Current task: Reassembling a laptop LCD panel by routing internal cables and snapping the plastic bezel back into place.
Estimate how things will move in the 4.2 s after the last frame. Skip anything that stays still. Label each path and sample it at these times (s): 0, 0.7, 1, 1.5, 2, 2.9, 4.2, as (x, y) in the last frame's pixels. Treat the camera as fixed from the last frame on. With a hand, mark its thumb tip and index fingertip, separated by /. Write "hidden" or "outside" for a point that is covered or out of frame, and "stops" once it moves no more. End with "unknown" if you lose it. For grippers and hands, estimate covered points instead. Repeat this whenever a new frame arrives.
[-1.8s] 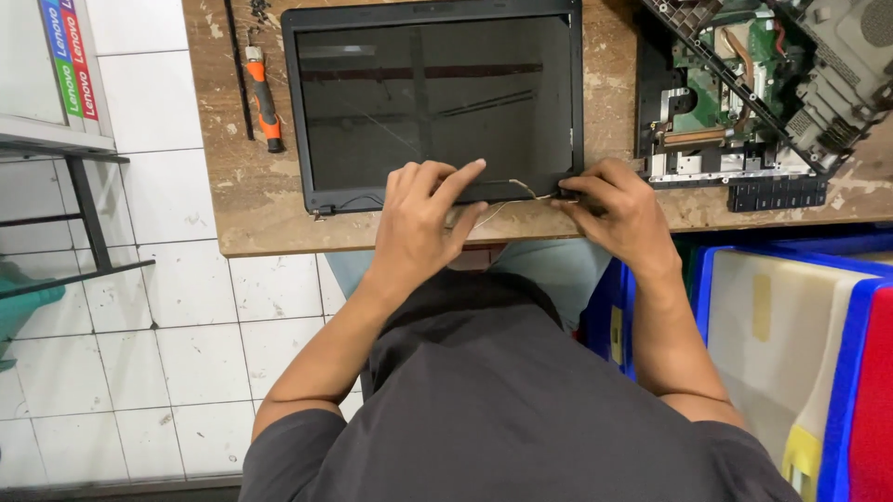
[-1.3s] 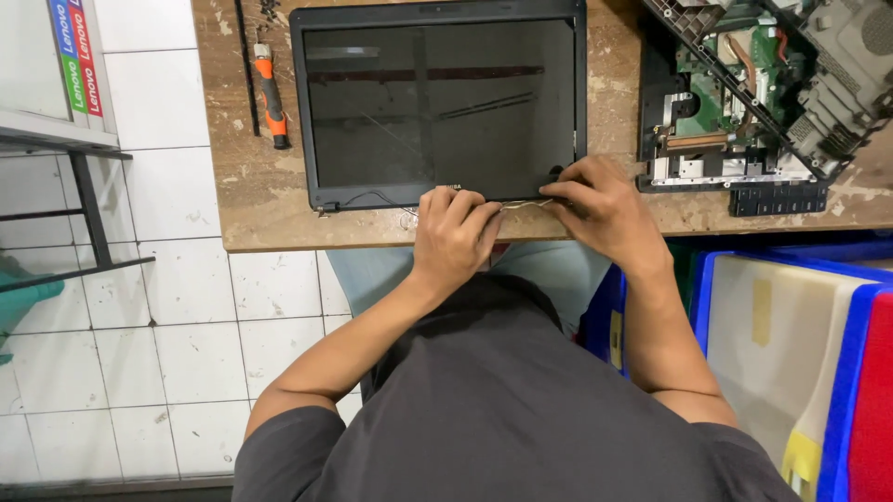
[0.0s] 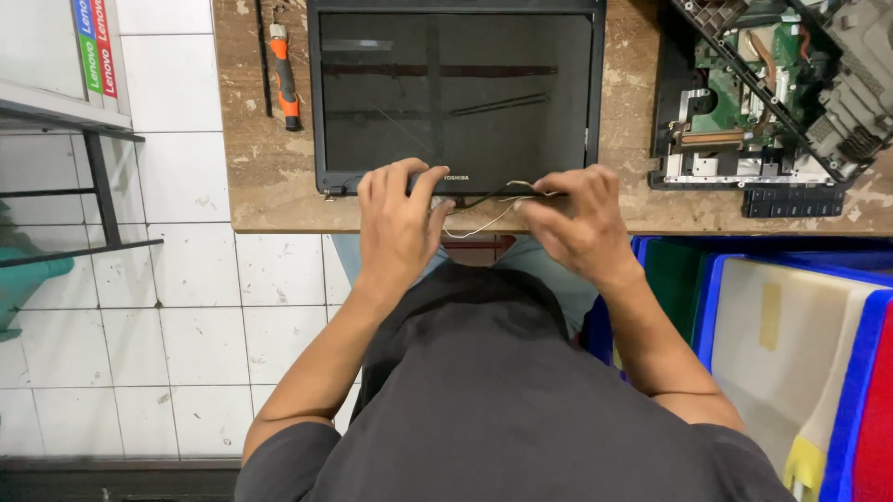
black Toshiba screen bezel: (460, 183) (463, 192) (458, 190) (459, 187) (469, 190) (484, 168) (460, 166)
thin white and black display cable bundle: (493, 211) (481, 215) (482, 213) (487, 231) (495, 228) (540, 255) (555, 184)
left hand: (448, 202)/(441, 170) (445, 197)/(463, 172) (446, 195)/(464, 173) (447, 201)/(466, 174) (453, 198)/(472, 174) (456, 172)/(483, 154) (532, 212)/(537, 190)
right hand: (526, 206)/(521, 209) (515, 196)/(514, 197) (516, 196)/(516, 195) (514, 210)/(516, 220) (541, 204)/(531, 201) (540, 211)/(542, 215) (587, 183)/(582, 171)

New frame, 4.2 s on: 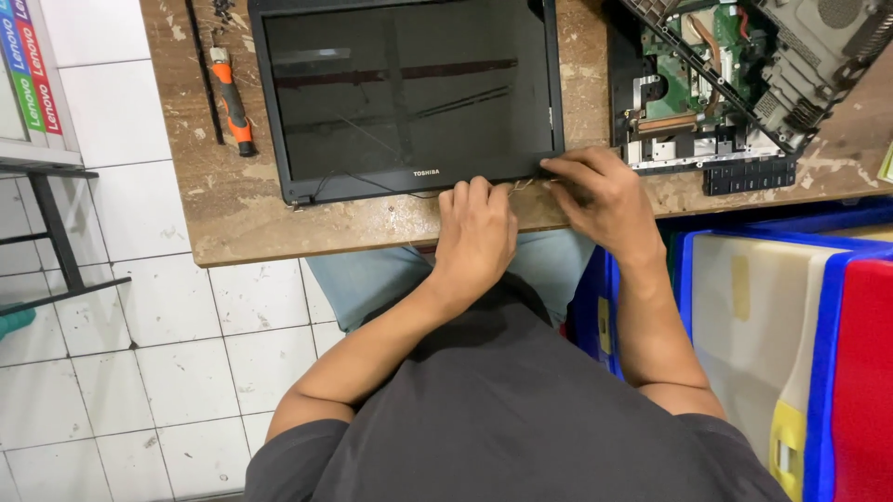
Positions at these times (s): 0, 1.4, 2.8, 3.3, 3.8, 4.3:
black Toshiba screen bezel: (427, 176) (427, 176) (386, 179) (382, 178) (385, 175) (386, 172)
thin white and black display cable bundle: (522, 184) (547, 178) (528, 223) (519, 224) (523, 229) (480, 214)
left hand: (503, 213)/(506, 191) (546, 186)/(534, 182) (506, 179)/(502, 155) (505, 175)/(502, 149) (515, 178)/(515, 137) (509, 178)/(516, 137)
right hand: (553, 180)/(546, 169) (557, 168)/(547, 152) (535, 193)/(537, 202) (519, 191)/(526, 196) (518, 192)/(522, 194) (558, 141)/(570, 121)

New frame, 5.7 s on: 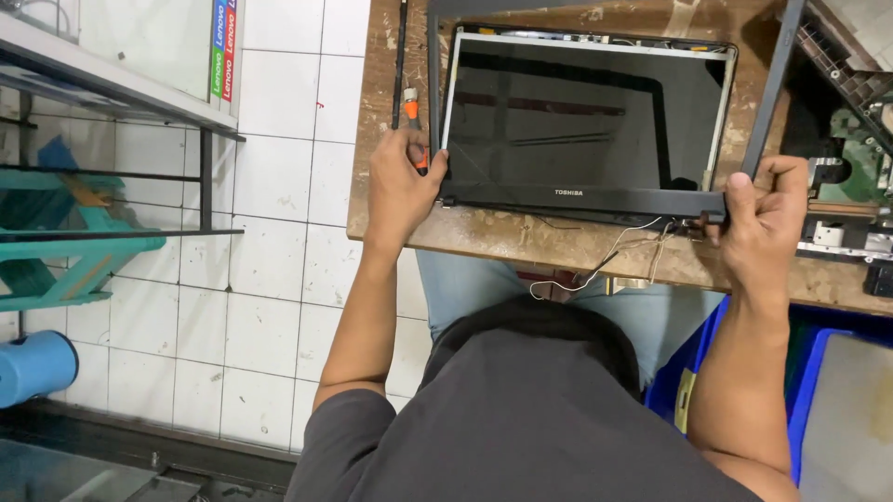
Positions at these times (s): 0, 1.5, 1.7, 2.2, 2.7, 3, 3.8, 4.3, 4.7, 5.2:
thin white and black display cable bundle: (621, 248) (621, 248) (621, 248) (669, 233) (557, 254) (673, 228) (671, 224) (668, 227) (554, 287) (540, 292)
left hand: (441, 150)/(427, 154) (470, 132)/(445, 99) (553, 170)/(551, 138) (636, 248)/(669, 216) (633, 241)/(664, 219) (675, 236)/(677, 221) (666, 217)/(659, 219) (663, 230)/(665, 218) (656, 235)/(665, 220) (648, 242)/(653, 239)
right hand: (741, 169)/(760, 179) (714, 183)/(731, 184) (719, 185)/(734, 186) (715, 186)/(733, 187) (714, 186)/(730, 188) (714, 189)/(729, 188) (723, 187)/(737, 186) (722, 185)/(735, 184) (713, 189)/(726, 185) (711, 189)/(716, 189)

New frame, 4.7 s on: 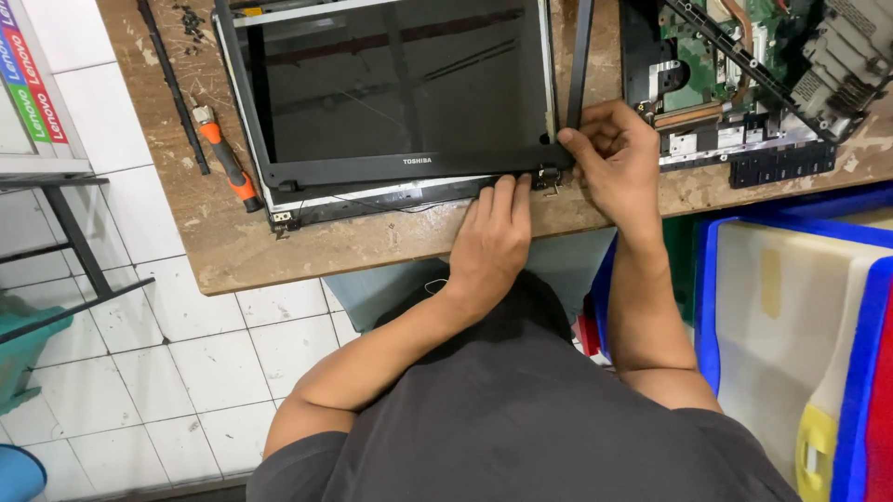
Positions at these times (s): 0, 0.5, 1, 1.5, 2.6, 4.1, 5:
black Toshiba screen bezel: (417, 165) (408, 184) (407, 202) (418, 208) (440, 198) (450, 204) (445, 205)
thin white and black display cable bundle: (435, 283) (428, 287) (422, 293) (424, 298) hidden (409, 256) (407, 256)
left hand: (517, 200)/(523, 180) (516, 206)/(521, 200) (511, 218)/(520, 212) (479, 224)/(507, 206) (487, 203)/(482, 198) (517, 198)/(527, 188) (513, 197)/(522, 203)
right hand: (564, 129)/(577, 121) (561, 132)/(566, 130) (576, 150)/(580, 146) (591, 153)/(593, 154) (624, 148)/(623, 148) (636, 148)/(627, 146) (629, 152)/(631, 151)

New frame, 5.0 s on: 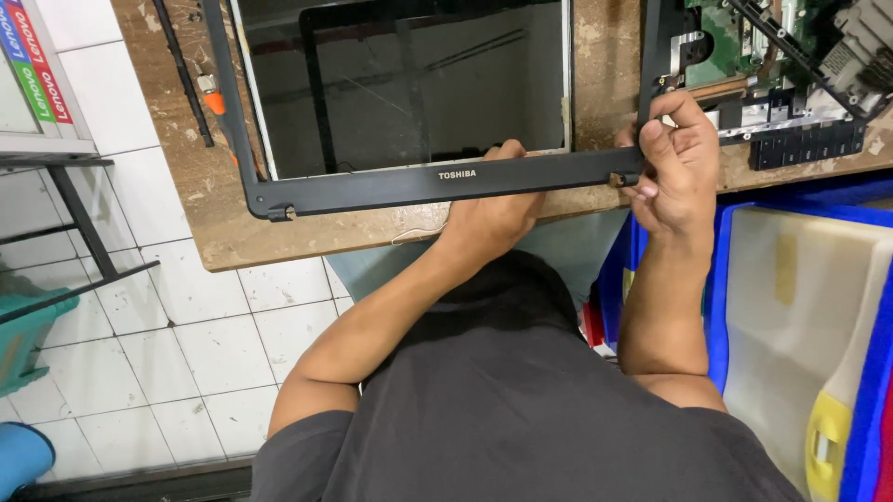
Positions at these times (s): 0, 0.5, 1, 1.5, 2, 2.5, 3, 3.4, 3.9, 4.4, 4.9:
black Toshiba screen bezel: (456, 180) (439, 175) (430, 176) (437, 163) (431, 173) (431, 170) (429, 164) (433, 154) (435, 173) (426, 177) (423, 178)
thin white and black display cable bundle: (416, 234) (442, 228) (444, 221) (447, 218) (447, 221) (450, 221) (449, 220) (524, 196) (478, 208) stops
left hand: (527, 172)/(536, 178) (542, 198)/(547, 193) (546, 197)/(541, 205) (546, 195)/(544, 187) (544, 199)/(549, 204) (547, 191)/(546, 201) (550, 191)/(543, 209) (524, 203)/(516, 193) (245, 180)/(224, 156) (254, 179)/(258, 159) (254, 161)/(259, 174)
right hand: (652, 122)/(653, 123) (621, 118)/(626, 116) (592, 125)/(598, 125) (591, 129)/(597, 129) (585, 135)/(597, 130) (593, 133)/(606, 128) (591, 135)/(608, 132) (593, 137)/(611, 128) (580, 136)/(602, 134) (580, 134)/(603, 138) (577, 136)/(597, 141)

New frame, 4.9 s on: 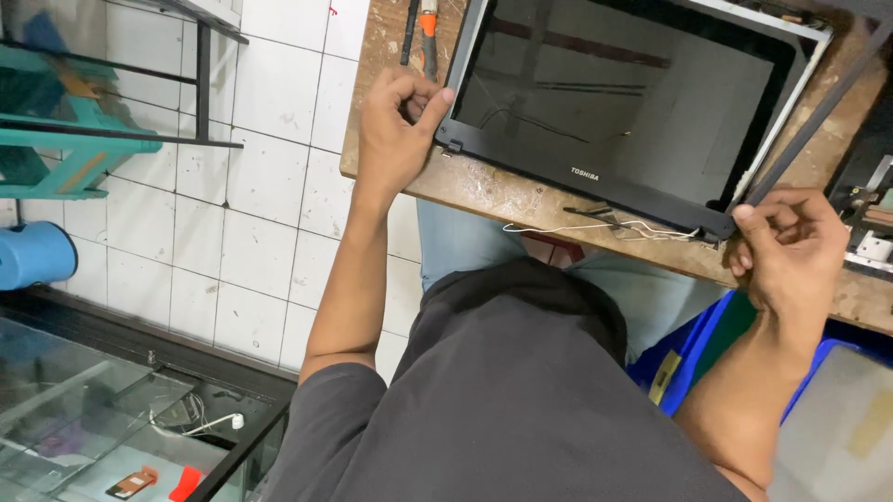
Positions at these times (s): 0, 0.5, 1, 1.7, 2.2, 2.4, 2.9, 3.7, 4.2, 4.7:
thin white and black display cable bundle: (614, 224) (614, 224) (614, 224) (614, 224) (614, 224) (614, 224) (566, 220) (578, 215) (575, 223) (590, 216)
left hand: (451, 91)/(445, 105) (460, 117)/(446, 100) (458, 116)/(443, 102) (457, 118)/(441, 107) (458, 121)/(445, 109) (446, 100)/(446, 99) (685, 259)/(711, 226) (688, 225)/(687, 225) (700, 237)/(709, 221) (708, 228)/(711, 216)
right hand: (743, 203)/(763, 217) (735, 205)/(754, 218) (732, 208)/(763, 213) (729, 209)/(765, 217) (732, 210)/(766, 217) (732, 215)/(768, 221) (730, 220)/(755, 200) (731, 217)/(756, 196) (731, 216)/(756, 197) (730, 213)/(752, 211)

